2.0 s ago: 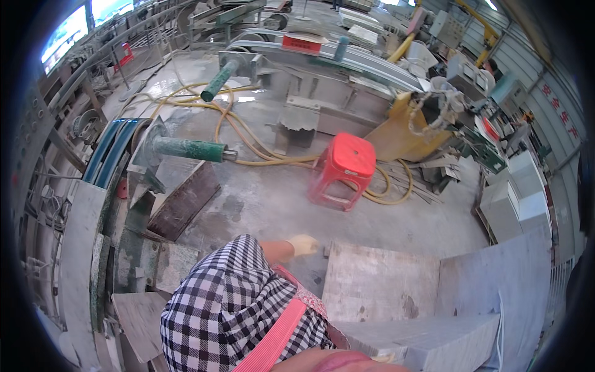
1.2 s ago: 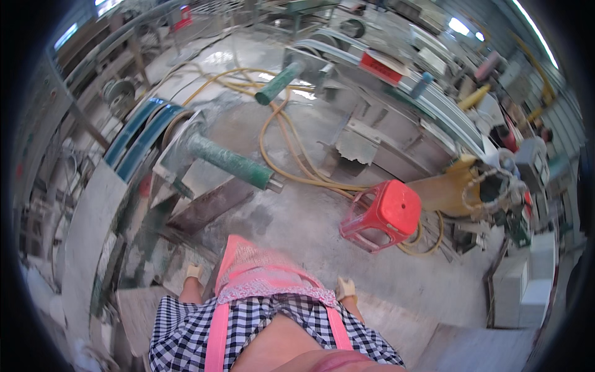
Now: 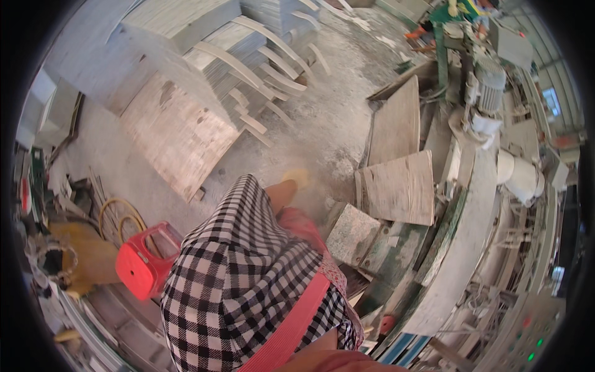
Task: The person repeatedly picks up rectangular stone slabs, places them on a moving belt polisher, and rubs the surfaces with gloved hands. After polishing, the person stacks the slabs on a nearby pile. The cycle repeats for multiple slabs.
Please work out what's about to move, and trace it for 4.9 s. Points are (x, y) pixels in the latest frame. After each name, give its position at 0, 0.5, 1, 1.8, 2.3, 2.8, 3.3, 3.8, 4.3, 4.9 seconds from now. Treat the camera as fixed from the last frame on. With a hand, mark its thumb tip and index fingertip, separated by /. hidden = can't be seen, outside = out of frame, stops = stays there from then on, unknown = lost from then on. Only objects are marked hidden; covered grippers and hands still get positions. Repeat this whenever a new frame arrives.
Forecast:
bunch of white marble slabs: hidden hidden (409, 323) (416, 324) (416, 325) (414, 320) (416, 328) (414, 331) (422, 321) (420, 319)
left hand: (308, 183)/(303, 179) (295, 205)/(291, 202) (347, 218)/(339, 214) (333, 209)/(326, 205) (319, 206)/(313, 202) (429, 234)/(430, 232) (415, 318)/(434, 308) (418, 317)/(433, 311) (431, 309)/(430, 307) (424, 300)/(442, 293)
right hand: (378, 327)/(373, 328) (417, 324)/(418, 330) (414, 328)/(413, 333) (427, 330)/(423, 330) (420, 326)/(421, 326) (418, 327)/(421, 327) (415, 330)/(421, 329) (411, 333)/(418, 334) (420, 325)/(425, 324) (421, 320)/(425, 325)

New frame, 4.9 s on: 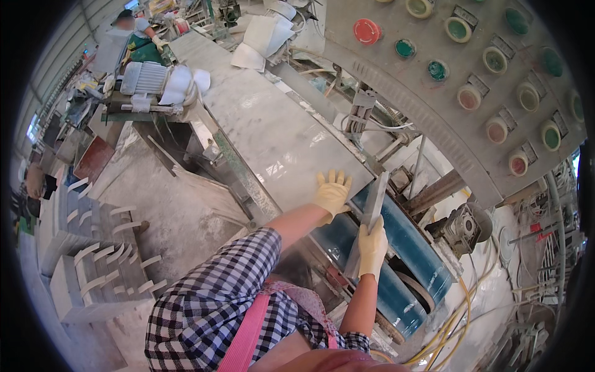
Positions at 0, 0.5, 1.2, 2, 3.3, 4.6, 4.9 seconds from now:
bunch of white marble slabs: (369, 219) (371, 222) (373, 221) (366, 228) (387, 231) (381, 221) (383, 218)
white marble slab: hidden hidden hidden hidden hidden (299, 156) (320, 177)
left hand: (345, 207)/(347, 178) (347, 190)/(350, 184) (329, 187)/(326, 159) (362, 218)/(364, 212) (321, 181)/(320, 177) (313, 155)/(313, 140) (323, 156)/(328, 156)
right hand: (363, 224)/(382, 214) (371, 219)/(383, 215) (369, 223)/(387, 219) (364, 218)/(384, 216) (367, 216)/(382, 207) (369, 235)/(386, 233) (371, 230)/(387, 232)

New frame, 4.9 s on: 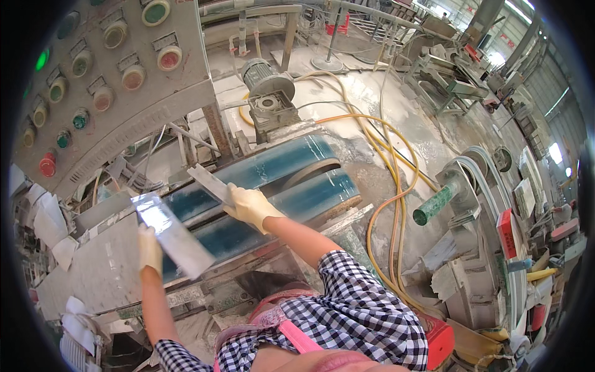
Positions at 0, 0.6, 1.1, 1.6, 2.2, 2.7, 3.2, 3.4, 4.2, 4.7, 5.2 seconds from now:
bunch of white marble slabs: (221, 191) (220, 189) (226, 241) (239, 230) (241, 232) (250, 234) outside outside outside outside outside
left hand: (153, 226)/(156, 220) (200, 211)/(202, 206) (200, 260)/(184, 235) (203, 260)/(193, 235) (212, 259)/(194, 237) (232, 266)/(216, 246) outside outside outside outside outside
right hand: (227, 207)/(235, 191) (234, 209)/(235, 194) (248, 245)/(234, 228) (276, 231)/(292, 185) (278, 234)/(281, 195) (291, 245)/(288, 225) (266, 361)/(252, 349) outside outside outside outside

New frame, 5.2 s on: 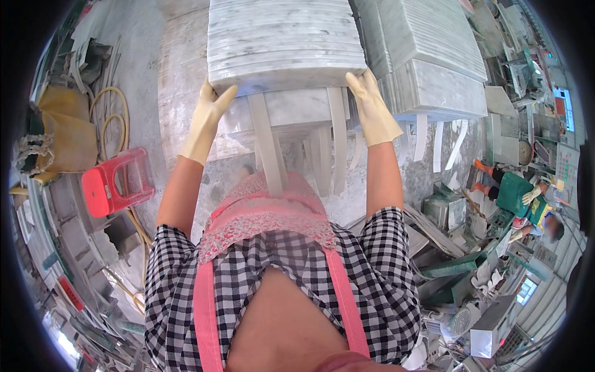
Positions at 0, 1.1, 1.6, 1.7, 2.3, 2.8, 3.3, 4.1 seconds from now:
bunch of white marble slabs: (287, 74) (288, 61) hidden hidden hidden hidden hidden hidden
white marble slab: hidden (286, 77) (277, 60) (278, 56) (284, 108) (287, 107) (287, 107) hidden
white marble slab: hidden hidden hidden hidden (286, 73) (286, 73) (284, 65) (291, 105)
left hand: (230, 90)/(220, 74) (223, 92)/(223, 81) (208, 68)/(206, 69) (204, 64)/(203, 66) (230, 107)/(222, 118) (222, 89)/(210, 93) (220, 67)/(209, 74) (234, 95)/(226, 111)
right hand: (346, 83)/(352, 60) (340, 82)/(345, 78) (344, 59)/(350, 68) (352, 49)/(354, 54) (341, 97)/(352, 103) (340, 83)/(347, 82) (349, 61)/(353, 74) (348, 88)/(362, 95)

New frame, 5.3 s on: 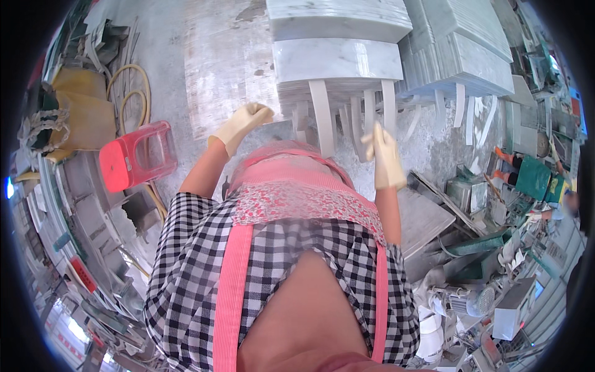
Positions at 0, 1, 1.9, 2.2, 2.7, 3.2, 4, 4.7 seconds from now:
white marble slab: (337, 60) (326, 62) (394, 78) (394, 78) hidden hidden hidden hidden
left hand: (267, 108)/(269, 113) (274, 66)/(264, 64) (258, 119)/(255, 120) (297, 144)/(293, 141) (361, 177)/(355, 169) (408, 256)/(401, 247) (376, 330)/(380, 331) (378, 329)/(381, 331)
right hand: (377, 127)/(365, 143) (384, 63)/(383, 64) (396, 200)/(390, 200) (334, 276)/(328, 274) (340, 298)/(334, 291) (283, 292)/(280, 283) (313, 347)/(306, 343) (356, 342)/(349, 342)

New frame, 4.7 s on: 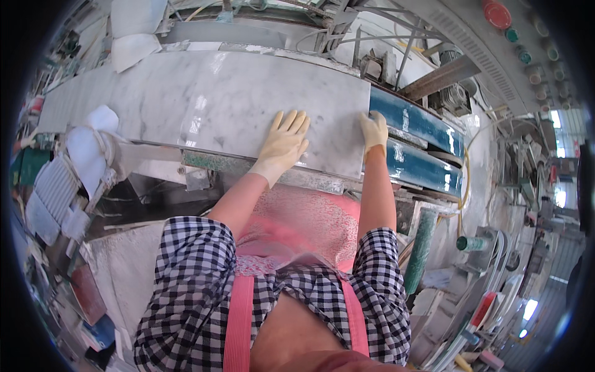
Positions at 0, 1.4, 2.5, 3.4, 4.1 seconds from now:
bunch of white marble slabs: (351, 126) (370, 122) (345, 114) (320, 102) (308, 98)
white marble slab: hidden (323, 120) (323, 120) (294, 109) hidden
left hand: (306, 140)/(307, 118) (334, 113)/(326, 84) (315, 104)/(306, 79) (286, 84)/(284, 79) (284, 105)/(273, 74)
right hand: (360, 115)/(369, 115) (356, 135)/(355, 134) (328, 134)/(334, 132) (315, 125)/(327, 123) (314, 130)/(333, 114)

